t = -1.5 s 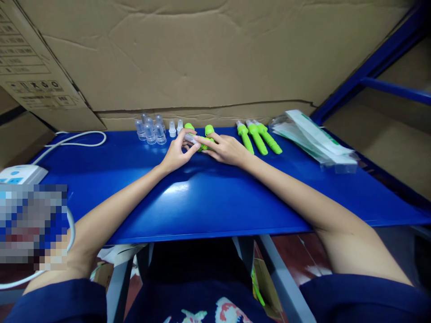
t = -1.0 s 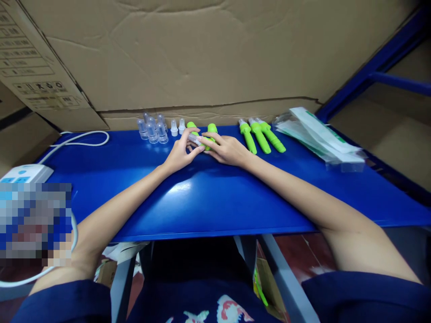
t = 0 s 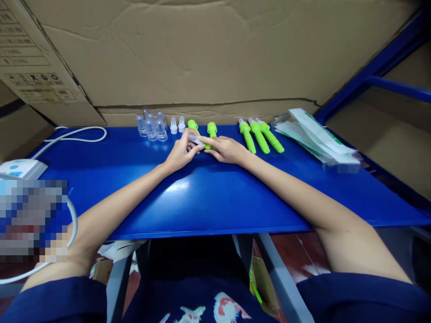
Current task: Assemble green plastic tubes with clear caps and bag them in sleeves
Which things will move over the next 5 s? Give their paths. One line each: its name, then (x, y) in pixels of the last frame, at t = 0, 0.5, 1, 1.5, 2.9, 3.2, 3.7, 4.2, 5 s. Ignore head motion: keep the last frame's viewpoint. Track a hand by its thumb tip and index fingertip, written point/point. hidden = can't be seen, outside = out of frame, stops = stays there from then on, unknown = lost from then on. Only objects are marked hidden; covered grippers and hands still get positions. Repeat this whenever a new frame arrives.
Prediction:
green plastic tube: (209, 145) (209, 146) (210, 146) (220, 136) (238, 144) (238, 148) (234, 133) stops
green plastic tube: (193, 127) (193, 127) (193, 127) (193, 127) (206, 139) stops
small white nozzle tip: (195, 139) (195, 140) (197, 138) (206, 120) (231, 124) stops
small white nozzle tip: (182, 124) (182, 124) (182, 124) (182, 124) (182, 124) (182, 124) hidden hidden (188, 147)
left hand: (205, 147)/(197, 139) (206, 148)/(199, 139) (205, 149)/(204, 125) (201, 149)/(199, 118) (206, 158)/(214, 148) (197, 148)/(200, 133) (187, 133)/(189, 114) (184, 123)/(187, 120) (185, 152)/(191, 140)
right hand: (205, 151)/(195, 138) (206, 151)/(196, 139) (207, 148)/(196, 138) (213, 137)/(207, 122) (230, 127)/(233, 125) (226, 127)/(223, 124) (214, 137)/(212, 134) (213, 137)/(213, 138) (217, 142)/(219, 138)

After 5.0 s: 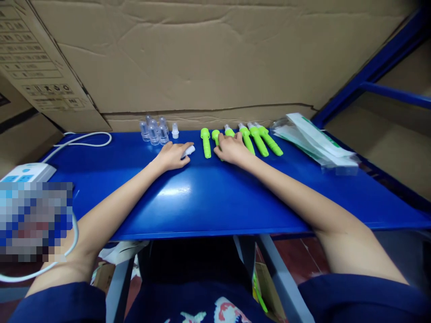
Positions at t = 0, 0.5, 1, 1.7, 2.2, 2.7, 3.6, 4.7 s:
green plastic tube: (216, 139) (220, 139) (219, 142) (217, 138) (202, 148) (204, 148) (204, 149) (207, 150)
small white nozzle tip: (189, 151) (190, 153) (190, 153) (191, 148) (189, 140) (192, 145) (192, 149) hidden
left hand: (187, 156)/(192, 144) (193, 157)/(191, 151) (193, 157)/(191, 151) (192, 153)/(192, 142) (186, 145)/(190, 132) (192, 151)/(195, 138) (196, 153)/(197, 138) (201, 161)/(202, 143)
right hand: (217, 146)/(219, 142) (219, 145)/(220, 134) (215, 145)/(219, 137) (216, 140)/(214, 126) (205, 150)/(194, 140) (208, 148)/(195, 144) (211, 149)/(195, 146) (206, 154)/(203, 143)

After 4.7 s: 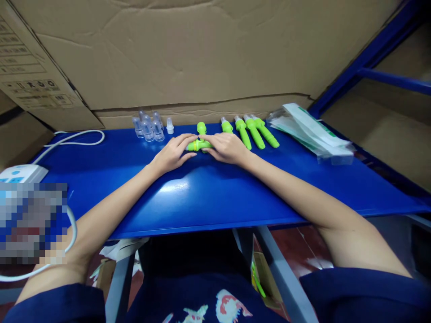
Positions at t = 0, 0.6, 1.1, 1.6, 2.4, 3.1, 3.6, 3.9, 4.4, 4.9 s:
green plastic tube: (203, 144) (202, 147) (201, 144) (201, 139) (219, 137) (219, 134) (214, 128) stops
green plastic tube: (202, 131) (202, 131) (202, 131) (202, 131) (202, 131) (202, 131) (202, 131) (202, 131) (206, 142) (205, 141)
small white nozzle tip: hidden hidden hidden (183, 134) (213, 121) (216, 120) (211, 120) stops
small white nozzle tip: (170, 126) (170, 126) (170, 126) (170, 126) (170, 126) (170, 126) hidden hidden hidden (181, 134)
left hand: (197, 155)/(198, 137) (198, 156)/(197, 138) (197, 154)/(195, 136) (196, 147)/(188, 117) (193, 146)/(191, 126) (171, 133)/(164, 114) (175, 134)/(174, 117) (174, 130)/(175, 114) (171, 127)/(173, 126) (179, 140)/(181, 135)
right hand: (202, 148)/(198, 138) (200, 150)/(200, 143) (201, 148)/(197, 138) (201, 145)/(199, 132) (215, 139)/(211, 132) (213, 144)/(211, 131) (200, 149)/(195, 143) (201, 147)/(198, 149) (205, 142)/(203, 143) (201, 150)/(198, 144)

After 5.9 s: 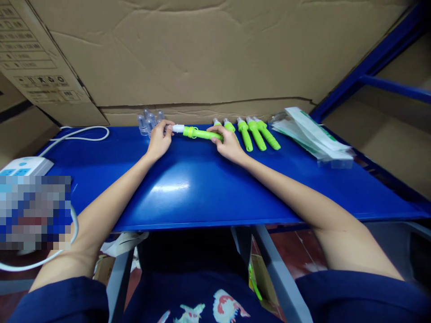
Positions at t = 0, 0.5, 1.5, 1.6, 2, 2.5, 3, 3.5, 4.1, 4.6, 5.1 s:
small white nozzle tip: (177, 128) (177, 132) (179, 132) (181, 132) (180, 132) (182, 131) (183, 114) (181, 125) (181, 127) (181, 127) (184, 116)
left hand: (171, 126)/(174, 126) (182, 131)/(183, 129) (185, 134)/(185, 130) (185, 133)/(185, 130) (189, 135)/(187, 128) (192, 138)/(189, 124) (188, 110)/(187, 94) (189, 124)/(184, 113) (193, 128)/(182, 118) (194, 130)/(184, 118) (181, 118)/(173, 98)
right hand: (212, 139)/(205, 133) (210, 137)/(205, 133) (209, 134)/(203, 135) (210, 133)/(202, 135) (203, 143)/(204, 135) (205, 142)/(205, 137) (206, 138)/(206, 134) (204, 141)/(205, 139) (205, 144)/(205, 141) (206, 144)/(205, 140) (206, 138)/(205, 133)

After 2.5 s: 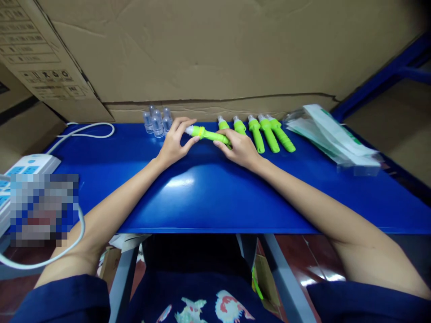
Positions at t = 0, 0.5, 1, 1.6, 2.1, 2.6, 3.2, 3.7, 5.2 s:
green plastic tube: (211, 135) (214, 130) (211, 135) (212, 138) (212, 137) (212, 130) (217, 136) (212, 140) (220, 137)
small white nozzle tip: (190, 130) (190, 112) (188, 123) (188, 125) (189, 125) (192, 113) (208, 120) (213, 121) (216, 118)
left hand: (200, 138)/(197, 122) (197, 108)/(197, 89) (197, 123)/(192, 110) (201, 127)/(190, 116) (203, 129)/(192, 116) (189, 116)/(181, 94) (208, 138)/(213, 123) (209, 144)/(213, 138) unknown
right hand: (214, 142)/(213, 136) (216, 138)/(215, 132) (212, 141)/(213, 137) (213, 144)/(213, 140) (214, 144)/(213, 139) (215, 137)/(213, 131) (214, 136)/(214, 129) (207, 155)/(205, 138) (225, 132)/(222, 131)

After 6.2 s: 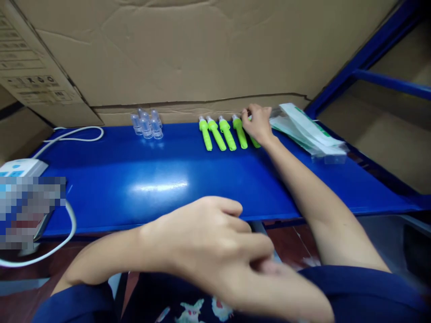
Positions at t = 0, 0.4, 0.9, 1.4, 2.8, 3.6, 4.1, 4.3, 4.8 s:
green plastic tube: (206, 135) (206, 135) (206, 135) (204, 140) (199, 142) (190, 133) (191, 119) (191, 113) (195, 116)
small white nozzle tip: (201, 118) (201, 118) (201, 118) hidden (182, 124) (178, 129) (176, 123) (175, 120) (172, 113)
clear plastic cap: (158, 129) (158, 129) (158, 129) (157, 130) (174, 120) (175, 128) (167, 118) (166, 116) (169, 113)
left hand: (257, 246)/(250, 254) (183, 131)/(184, 125) (159, 131)/(156, 122) (159, 136)/(159, 129) (176, 115)/(175, 119) (189, 138)/(177, 135) (177, 113)/(167, 121) (177, 106)/(170, 118) (187, 123)/(176, 117)
right hand: (242, 112)/(239, 117) (225, 119)/(221, 123) (204, 125)/(203, 120) (197, 129)/(196, 122) (181, 134)/(186, 118) (175, 147)/(180, 110) (189, 131)/(191, 117) (191, 121)/(196, 112) (204, 101)/(206, 118)

